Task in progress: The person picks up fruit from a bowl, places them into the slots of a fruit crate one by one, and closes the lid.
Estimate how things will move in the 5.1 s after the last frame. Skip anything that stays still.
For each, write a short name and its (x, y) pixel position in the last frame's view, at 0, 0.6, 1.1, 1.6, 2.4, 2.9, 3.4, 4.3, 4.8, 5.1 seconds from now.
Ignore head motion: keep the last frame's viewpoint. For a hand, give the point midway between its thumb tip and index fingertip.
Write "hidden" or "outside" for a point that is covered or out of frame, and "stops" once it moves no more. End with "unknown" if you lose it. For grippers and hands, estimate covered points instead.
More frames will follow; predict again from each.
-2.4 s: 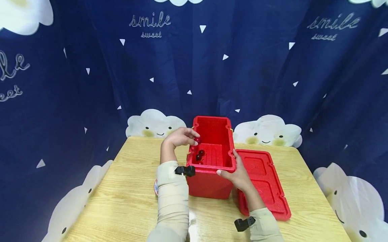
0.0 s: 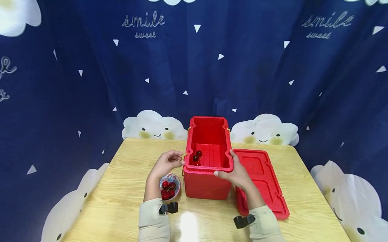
bright red cherry with stem: (172, 186) (172, 186) (172, 186) (172, 186) (172, 186) (169, 186) (168, 184) (170, 172) (172, 169) (172, 165)
left hand: (185, 159) (172, 172) (170, 181) (171, 184) (171, 185) (172, 188) (171, 183) (173, 172) (175, 168) (175, 165)

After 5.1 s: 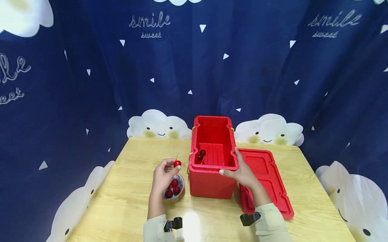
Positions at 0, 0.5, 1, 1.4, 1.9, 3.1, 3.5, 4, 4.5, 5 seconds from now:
bright red cherry with stem: (177, 164) (181, 159) (181, 152) (183, 146) (186, 138) (206, 137) (210, 141) (214, 146) (214, 158) hidden
left hand: (180, 164) (184, 159) (184, 152) (186, 146) (188, 137) (209, 138) (213, 142) (217, 146) (217, 145) (210, 139)

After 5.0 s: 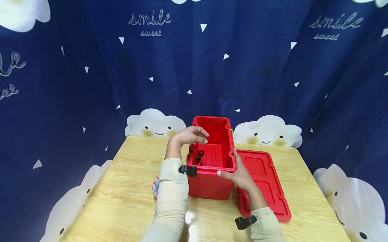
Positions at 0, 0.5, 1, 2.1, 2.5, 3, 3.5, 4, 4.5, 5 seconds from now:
left hand: (209, 140) (201, 141) (190, 148) (169, 170) (168, 176) (170, 178) (171, 178) (176, 180) (177, 179) (179, 178)

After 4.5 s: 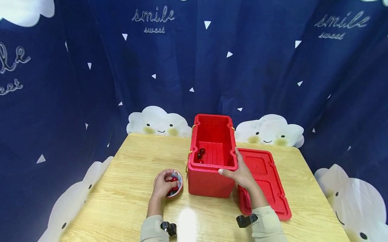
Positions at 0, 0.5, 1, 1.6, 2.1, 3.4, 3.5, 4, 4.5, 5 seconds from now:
crimson cherry: (174, 179) (175, 179) (176, 180) (176, 179) (172, 170) (172, 158) (172, 157) (180, 151) (188, 150) (190, 142)
left hand: (178, 177) (180, 176) (180, 178) (181, 180) (176, 169) (176, 158) (175, 157) (183, 150) (191, 152) (194, 144)

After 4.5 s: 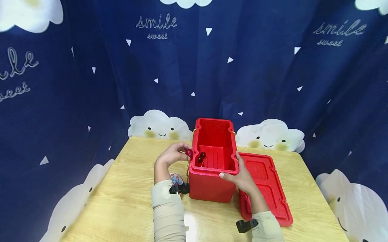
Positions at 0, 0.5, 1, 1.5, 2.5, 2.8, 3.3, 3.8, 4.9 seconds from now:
crimson cherry: (189, 153) (191, 145) (199, 144) (211, 146) hidden hidden hidden hidden hidden
left hand: (192, 155) (195, 147) (201, 144) (213, 146) (217, 146) (215, 143) (204, 145) (188, 157) (171, 180)

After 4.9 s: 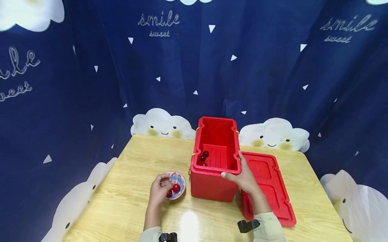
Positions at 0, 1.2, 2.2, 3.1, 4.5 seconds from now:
dark red cherry: (169, 193) (177, 186) (179, 186) (178, 178) (172, 161)
left hand: (173, 179) (183, 184) (181, 188) (180, 179) (174, 161)

